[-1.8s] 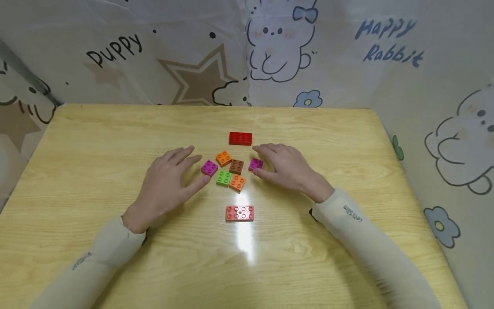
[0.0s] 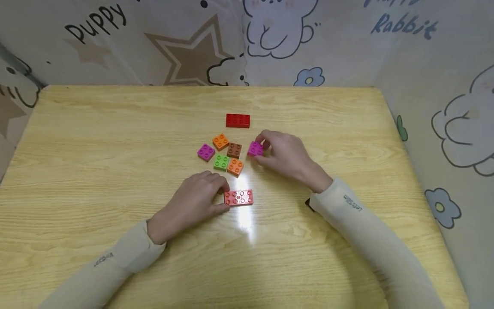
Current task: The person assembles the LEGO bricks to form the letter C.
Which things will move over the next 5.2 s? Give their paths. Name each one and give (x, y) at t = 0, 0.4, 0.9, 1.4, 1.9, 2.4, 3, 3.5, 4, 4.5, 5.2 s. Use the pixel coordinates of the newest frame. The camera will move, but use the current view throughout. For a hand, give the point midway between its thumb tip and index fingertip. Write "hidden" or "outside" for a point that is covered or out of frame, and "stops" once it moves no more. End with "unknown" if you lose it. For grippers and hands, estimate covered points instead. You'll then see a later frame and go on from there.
magenta square brick: (255, 149) (258, 162) (257, 179) (255, 190) stops
right hand: (255, 152) (258, 165) (255, 182) (252, 192) (251, 193) stops

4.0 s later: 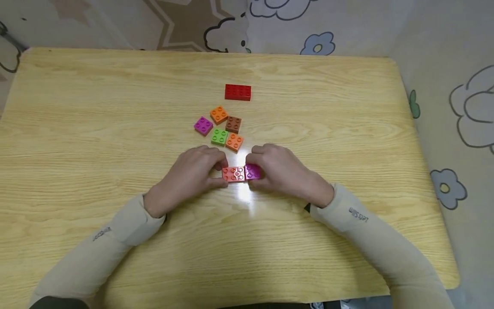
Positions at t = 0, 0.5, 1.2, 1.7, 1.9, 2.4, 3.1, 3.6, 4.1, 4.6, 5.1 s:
magenta square brick: (203, 126) (203, 126) (203, 126) (203, 126) (203, 126) (202, 127) (202, 145) (214, 165) (219, 172) stops
left hand: (228, 178) (228, 178) (226, 176) (202, 135) (202, 127) (202, 129) (203, 148) (214, 169) (219, 175) (222, 175) (224, 175)

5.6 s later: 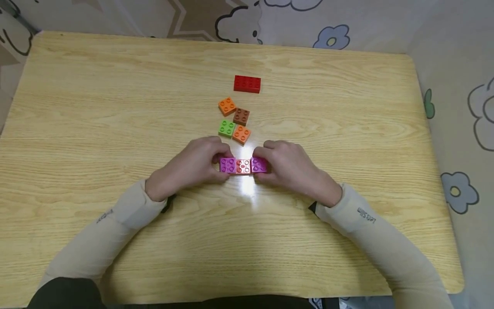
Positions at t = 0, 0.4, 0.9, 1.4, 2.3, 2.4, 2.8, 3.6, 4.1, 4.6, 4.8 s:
lime green square brick: (227, 128) (227, 128) (227, 128) (227, 128) (227, 128) (227, 128) (227, 128) (226, 129) (224, 132) (222, 139) (222, 142)
left hand: (229, 170) (230, 170) (230, 170) (229, 170) (225, 168) (220, 165) (218, 133) (225, 131) (222, 136) (221, 144) (221, 146)

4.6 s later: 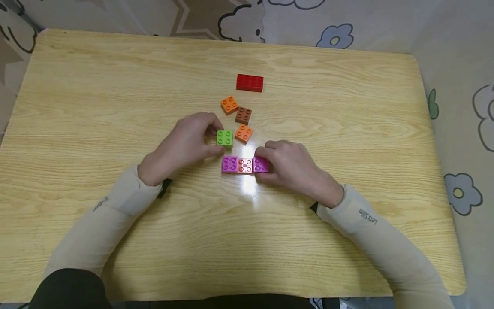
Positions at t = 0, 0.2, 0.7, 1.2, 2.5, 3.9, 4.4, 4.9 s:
lime green square brick: (225, 138) (224, 140) (224, 150) (228, 161) stops
left hand: (223, 143) (223, 145) (223, 156) (227, 165) stops
right hand: (257, 167) (257, 167) (256, 166) (256, 167) (249, 164) (231, 165) stops

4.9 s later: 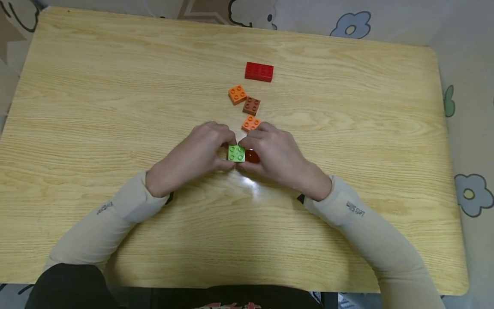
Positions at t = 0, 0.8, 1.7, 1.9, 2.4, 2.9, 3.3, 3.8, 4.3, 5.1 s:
left hand: (235, 157) (235, 158) (234, 159) (234, 158) (224, 133) (231, 100) (234, 96) (239, 97) (238, 98) (233, 99)
right hand: (238, 158) (240, 157) (260, 158) stops

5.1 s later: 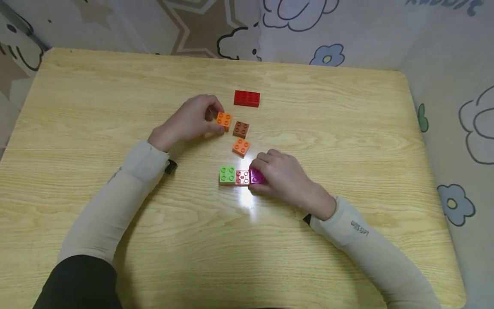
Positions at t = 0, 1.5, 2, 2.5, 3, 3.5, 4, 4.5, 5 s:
orange square brick: (223, 120) (224, 132) (225, 134) (226, 138) (226, 142) (228, 146) (229, 155) (229, 162) (229, 168)
left hand: (223, 122) (224, 135) (224, 138) (225, 143) (226, 146) (227, 151) (227, 159) (227, 167) (227, 173)

